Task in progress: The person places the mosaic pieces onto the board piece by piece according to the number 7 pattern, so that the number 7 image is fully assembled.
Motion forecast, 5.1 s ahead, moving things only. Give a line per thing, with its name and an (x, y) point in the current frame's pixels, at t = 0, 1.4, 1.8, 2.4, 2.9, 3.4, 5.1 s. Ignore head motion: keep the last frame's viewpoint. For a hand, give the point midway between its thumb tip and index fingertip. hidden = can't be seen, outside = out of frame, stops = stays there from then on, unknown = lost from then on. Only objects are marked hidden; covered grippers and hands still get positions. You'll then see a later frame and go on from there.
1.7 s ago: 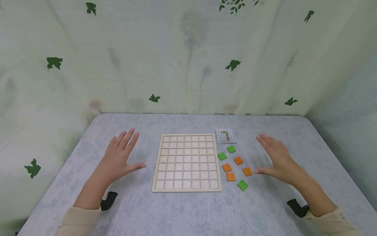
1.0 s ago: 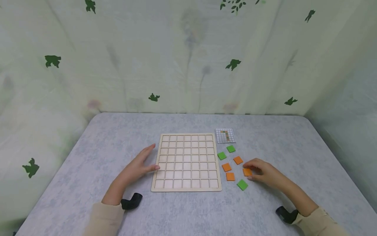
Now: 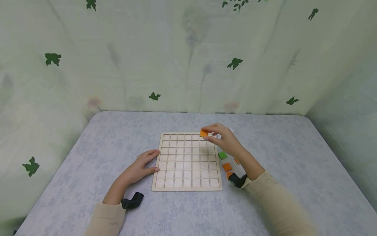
orange square tile: (204, 134) (180, 143) stops
green square tile: (232, 148) (232, 148) (232, 148) (232, 148) (232, 149) (215, 135) (188, 143)
right hand: (197, 133) (175, 139) (196, 133) (223, 146) (225, 148) (209, 135) (195, 133)

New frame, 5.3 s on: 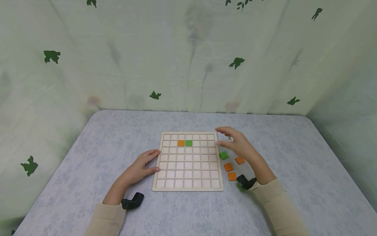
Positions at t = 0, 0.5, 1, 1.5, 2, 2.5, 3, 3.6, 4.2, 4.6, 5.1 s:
orange square tile: (240, 160) (240, 160) (238, 158) (215, 140) (197, 140) (196, 143) stops
green square tile: (224, 155) (224, 155) (224, 155) (224, 155) (224, 155) (224, 155) (224, 155) (224, 155) (224, 156) (223, 152) (201, 141)
right hand: (210, 136) (231, 157) (232, 158) (208, 139) (191, 139) (190, 142) (189, 141) (209, 138) (217, 156) (216, 152) (196, 140)

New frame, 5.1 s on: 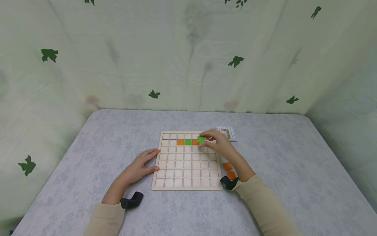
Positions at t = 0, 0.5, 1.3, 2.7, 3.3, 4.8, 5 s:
green square tile: (201, 140) (196, 149) stops
orange square tile: (227, 166) (227, 166) (227, 166) (207, 156) (197, 157) stops
right hand: (195, 139) (189, 149) (211, 147) (201, 156) (190, 156) (233, 185) (233, 184)

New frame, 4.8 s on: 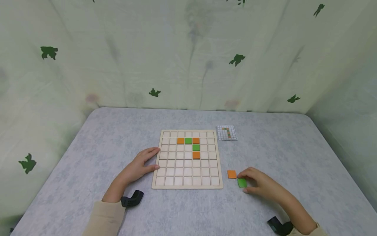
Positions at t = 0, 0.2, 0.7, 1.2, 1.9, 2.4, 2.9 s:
green square tile: (242, 183) (242, 184) (219, 165) (198, 162) stops
right hand: (233, 184) (233, 183) (213, 166) (192, 162) (200, 159) (223, 171) unknown

